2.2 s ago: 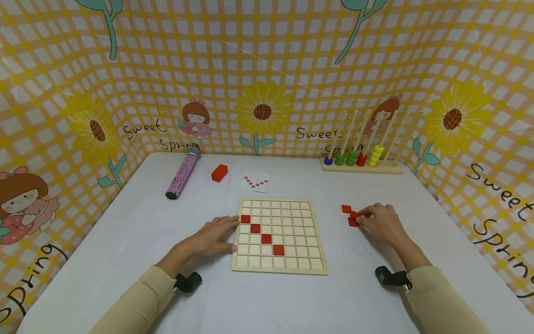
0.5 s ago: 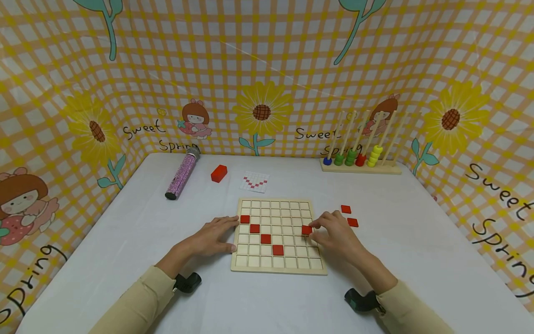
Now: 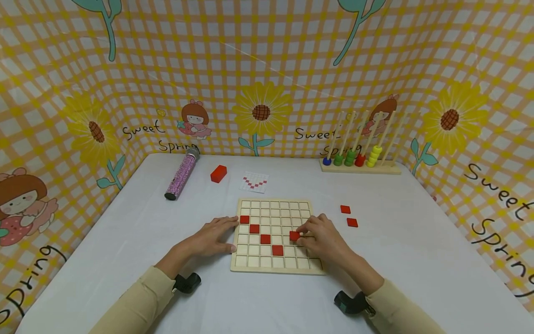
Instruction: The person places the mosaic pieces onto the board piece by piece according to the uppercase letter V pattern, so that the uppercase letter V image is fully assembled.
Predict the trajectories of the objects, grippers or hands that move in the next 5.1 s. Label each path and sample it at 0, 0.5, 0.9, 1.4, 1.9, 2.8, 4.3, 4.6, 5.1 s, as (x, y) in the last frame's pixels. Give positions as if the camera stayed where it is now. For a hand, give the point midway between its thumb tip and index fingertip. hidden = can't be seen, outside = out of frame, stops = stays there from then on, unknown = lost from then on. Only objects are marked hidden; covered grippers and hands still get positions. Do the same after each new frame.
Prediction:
right hand: (311, 236) (306, 237) (305, 238) (305, 238) (306, 237) (345, 221) (366, 221) (366, 221) (359, 222)

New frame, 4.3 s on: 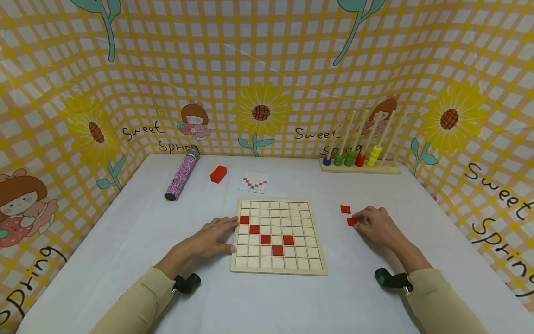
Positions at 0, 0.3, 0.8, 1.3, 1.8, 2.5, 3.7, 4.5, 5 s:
red square mosaic tile: (352, 222) (351, 221) (344, 223) (326, 226) (312, 229) (301, 230) stops
right hand: (366, 221) (366, 221) (359, 222) (342, 226) (327, 229) (317, 229) (313, 229) (339, 215) (354, 209)

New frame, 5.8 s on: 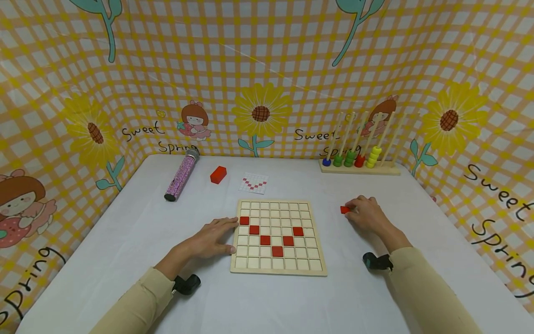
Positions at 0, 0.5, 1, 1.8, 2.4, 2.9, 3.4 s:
red square mosaic tile: (345, 210) (345, 210) (340, 214) (319, 221) (308, 221) stops
right hand: (358, 210) (360, 210) (355, 214) (335, 221) (324, 221) stops

